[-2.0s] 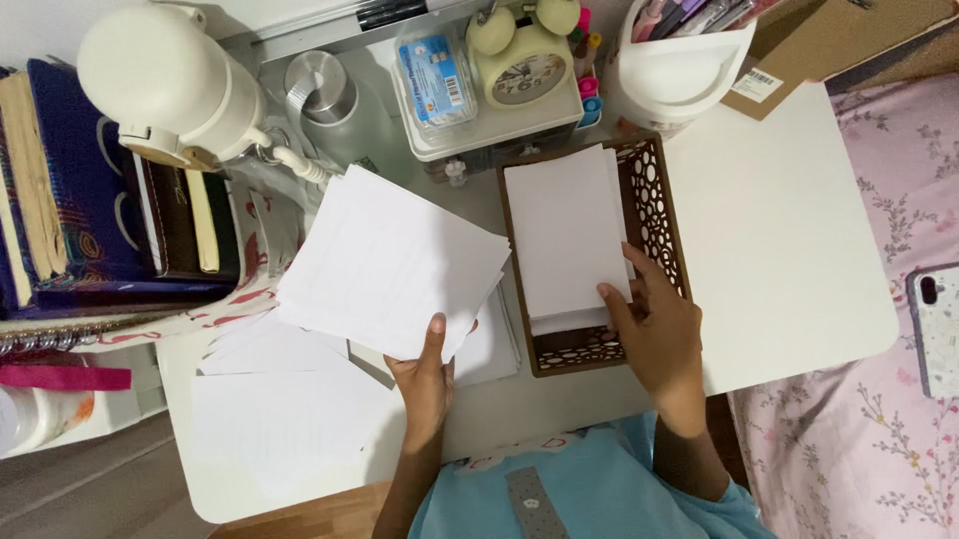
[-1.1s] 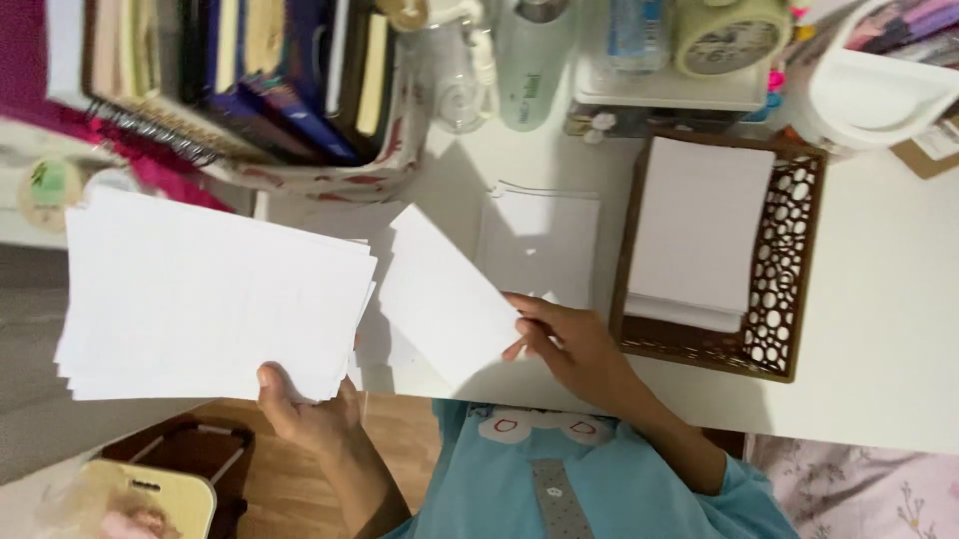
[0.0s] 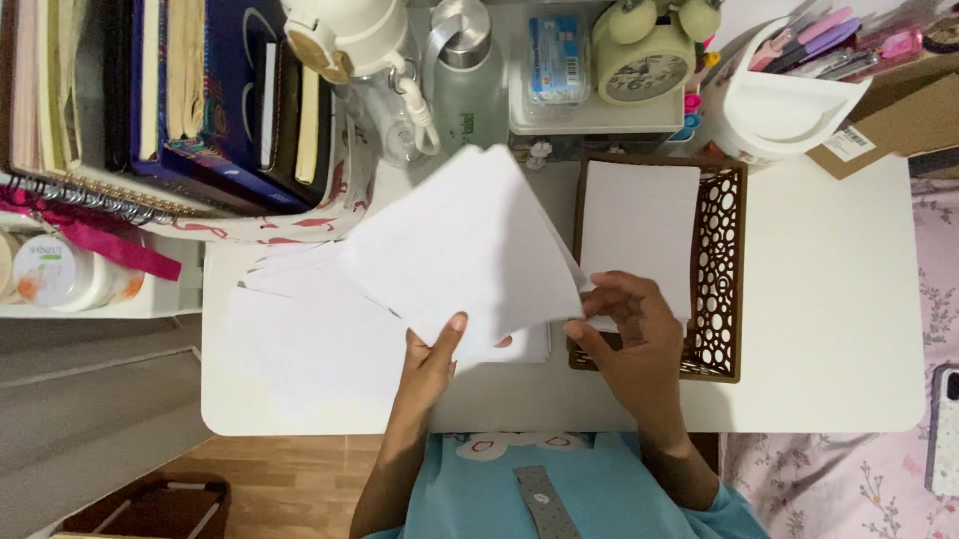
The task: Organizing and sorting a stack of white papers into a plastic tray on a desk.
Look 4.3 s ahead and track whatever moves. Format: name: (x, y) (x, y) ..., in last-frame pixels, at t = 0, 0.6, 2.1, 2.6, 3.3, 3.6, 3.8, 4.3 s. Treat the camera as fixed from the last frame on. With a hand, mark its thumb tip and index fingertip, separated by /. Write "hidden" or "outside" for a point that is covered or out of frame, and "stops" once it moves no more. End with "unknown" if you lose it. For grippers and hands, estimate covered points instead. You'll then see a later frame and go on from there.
stack of white papers: (457, 255) (437, 241) (518, 244) (432, 224) (460, 231) (486, 240) (502, 244) (500, 243)
white paper sheet: (472, 252) (651, 239) (670, 227) hidden hidden hidden hidden hidden
white paper sheet: hidden hidden (543, 243) (647, 236) (645, 242) (654, 233) stops
white sheet with faint stain: hidden hidden hidden (430, 225) (459, 232) (486, 240) (504, 245) (511, 244)
left hand: (461, 318)/(461, 338) (446, 301)/(436, 289) (520, 308)/(509, 308) (454, 283)/(446, 262) (473, 294)/(464, 265) (492, 301)/(485, 277) (502, 305)/(497, 298) (504, 306)/(510, 314)
right hand: (570, 322)/(595, 278) (696, 286)/(721, 260) (641, 305)/(663, 272) (695, 285)/(720, 259) (676, 290)/(704, 259) (658, 293)/(687, 259) (625, 300)/(648, 262) (610, 305)/(634, 263)

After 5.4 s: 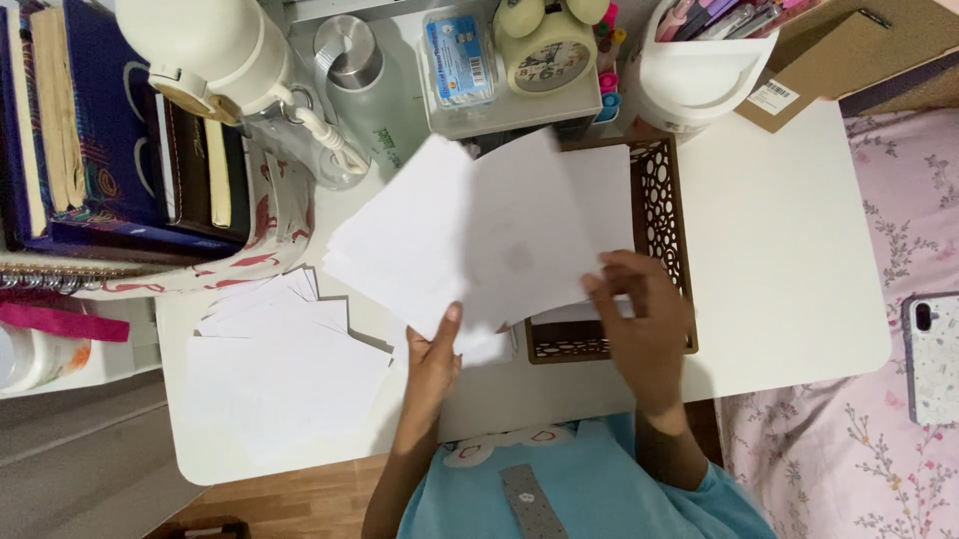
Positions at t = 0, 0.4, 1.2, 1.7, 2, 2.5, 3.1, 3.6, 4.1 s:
stack of white papers: (412, 243) (348, 255) (151, 349) (130, 395) (239, 325) (398, 259) (344, 241) (24, 529) (238, 341)
white sheet with faint stain: (521, 232) (579, 225) (499, 211) (329, 355) (309, 361) (275, 372) (275, 372) hidden hidden
white sheet with faint stain: hidden (352, 255) (169, 343) (155, 384) (256, 317) (398, 260) (415, 260) (339, 361) hidden
left hand: (457, 306)/(453, 321) (384, 303)/(387, 299) (234, 386)/(214, 352) (204, 444)/(199, 383) (294, 377)/(309, 357) (422, 330)/(434, 335) (418, 311)/(428, 315) (123, 516)/(95, 509) (298, 387)/(311, 383)
right hand: (589, 280)/(602, 262) (627, 278)/(646, 251) (574, 272)/(575, 240) (390, 341)/(366, 325) (408, 349)/(393, 318) (498, 302)/(507, 257) (531, 295)/(547, 261) (406, 350)/(403, 331) (407, 349)/(397, 322)

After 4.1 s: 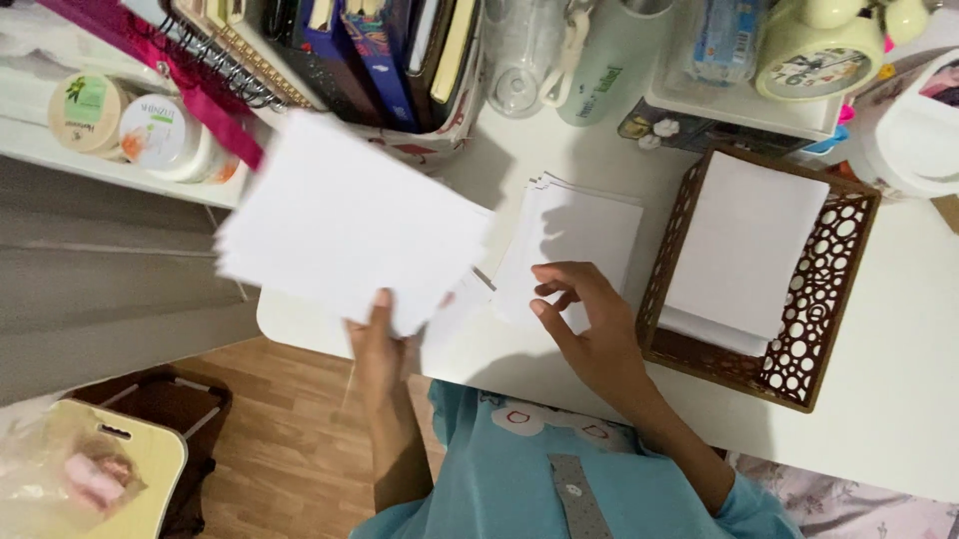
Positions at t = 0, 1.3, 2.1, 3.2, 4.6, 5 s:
stack of white papers: (352, 228) (575, 224) (505, 198) (575, 232) (526, 211) (560, 232)
white paper sheet: hidden (598, 220) (754, 249) (765, 243) hidden hidden
white paper sheet: hidden hidden hidden (593, 232) (782, 250) (798, 244)
left hand: (389, 294)/(396, 296) (564, 286)/(563, 268) (504, 262)/(499, 251) (558, 295)/(548, 288) (522, 273)/(510, 271) (543, 287)/(533, 278)
right hand: (534, 304)/(534, 275) (675, 292)/(699, 281) (780, 312)/(809, 305) (718, 320)/(748, 292) (778, 329)/(783, 317) (781, 332)/(813, 318)

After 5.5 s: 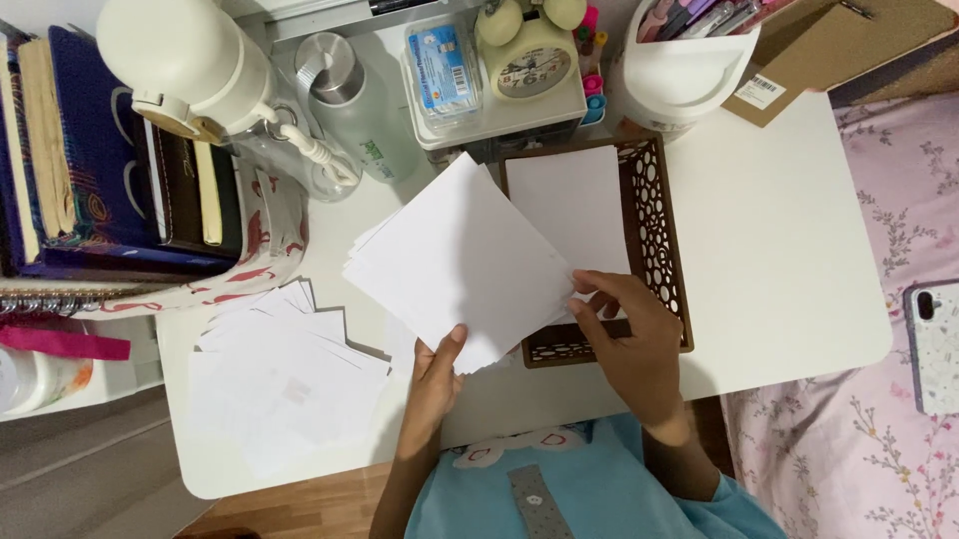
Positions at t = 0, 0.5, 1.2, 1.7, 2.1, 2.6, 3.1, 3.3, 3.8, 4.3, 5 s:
stack of white papers: (457, 264) (465, 273) (351, 274) (377, 272) (414, 267) (462, 267) (457, 267) (393, 262) (368, 271) (386, 267) (440, 265)
white paper sheet: (462, 264) (474, 270) (573, 228) (565, 232) (570, 221) (570, 221) (570, 221) hidden hidden hidden hidden
white paper sheet: hidden hidden hidden hidden hidden (463, 268) (471, 274) (537, 248) (571, 227) (568, 229) (570, 220)
left hand: (456, 332)/(456, 323) (466, 332)/(468, 321) (374, 330)/(365, 307) (393, 329)/(391, 312) (424, 326)/(432, 323) (465, 327)/(465, 337) (460, 328)/(455, 319) (434, 322)/(434, 335) (391, 328)/(382, 310) (403, 325)/(404, 313) (441, 323)/(441, 331)
right hand: (572, 304)/(578, 274) (558, 318)/(573, 286) (618, 280)/(636, 251) (611, 276)/(627, 248) (609, 282)/(627, 246) (568, 307)/(574, 277) (573, 305)/(583, 289) (629, 288)/(631, 283) (642, 280)/(645, 266) (624, 276)/(630, 259) (600, 280)/(626, 244)

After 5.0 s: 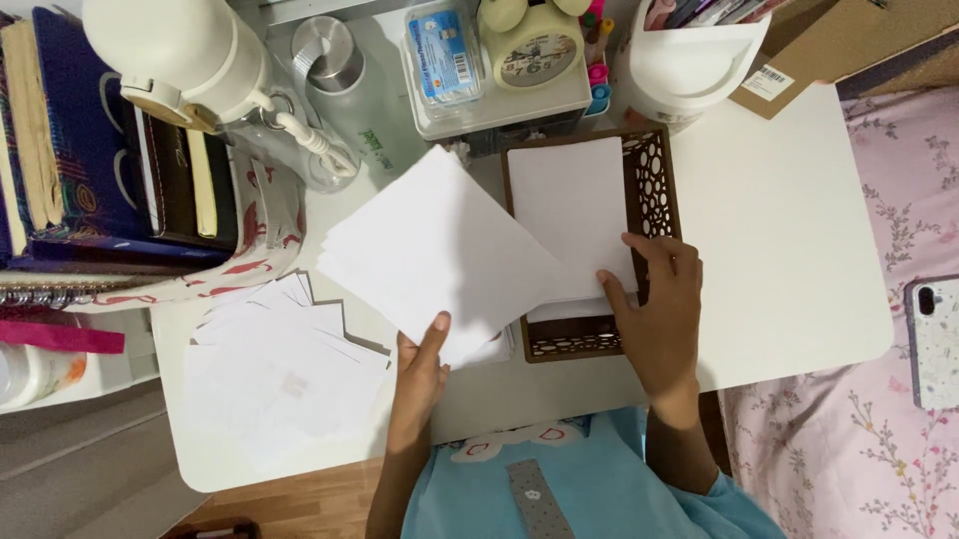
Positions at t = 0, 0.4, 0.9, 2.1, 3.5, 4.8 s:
stack of white papers: (439, 258) (457, 256) (457, 256) (456, 259) (369, 256) (445, 253)
white paper sheet: hidden hidden (462, 256) (465, 262) (577, 215) (577, 206)
left hand: (441, 316)/(441, 324) (460, 315)/(463, 318) (464, 314)/(465, 327) (468, 318)/(468, 338) (397, 315)/(385, 297) (466, 319)/(463, 338)
right hand: (602, 272)/(629, 236) (579, 291)/(589, 266) (562, 302)/(575, 270) (556, 300)/(580, 268) (605, 275)/(625, 238) (566, 298)/(575, 276)

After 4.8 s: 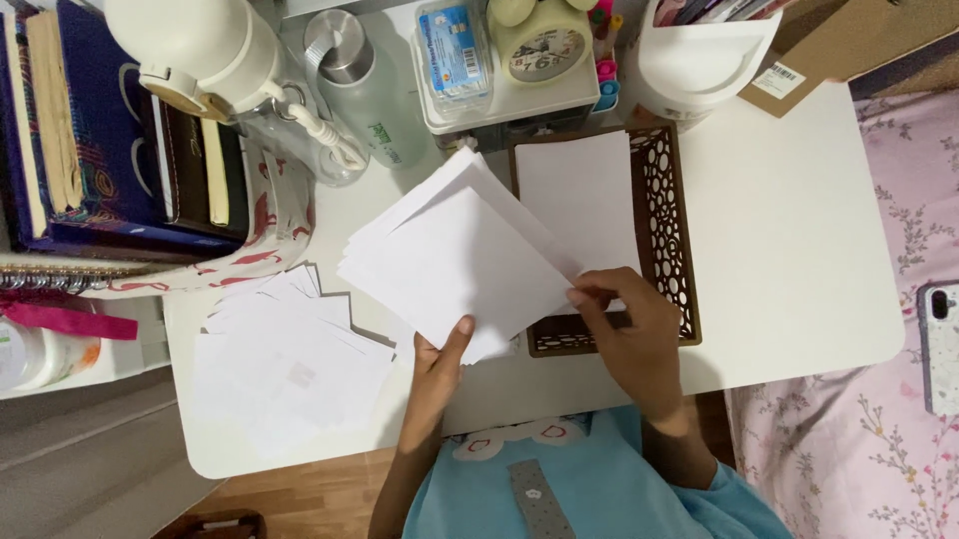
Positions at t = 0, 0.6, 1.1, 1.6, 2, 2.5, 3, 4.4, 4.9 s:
stack of white papers: (450, 252) (454, 261) (382, 254) (373, 260) (380, 261) (383, 260) (428, 253) (384, 252) (396, 256)
white paper sheet: (468, 273) (469, 264) (579, 223) (575, 221) (578, 225) (578, 225) (578, 225) hidden hidden
white paper sheet: hidden hidden hidden hidden hidden hidden (431, 253) (587, 220) (583, 223)
left hand: (469, 318)/(466, 337) (472, 326)/(469, 339) (416, 315)/(412, 313) (404, 316)/(388, 297) (412, 315)/(393, 297) (412, 317)/(401, 304) (442, 313)/(441, 304) (412, 308)/(406, 286) (419, 315)/(422, 310)
right hand: (569, 298)/(578, 276) (573, 303)/(585, 267) (627, 267)/(645, 243) (616, 261)/(639, 230) (548, 255)/(561, 166) (540, 257)/(534, 183) (555, 249)/(544, 181) (636, 249)/(654, 214) (551, 239)/(541, 178)

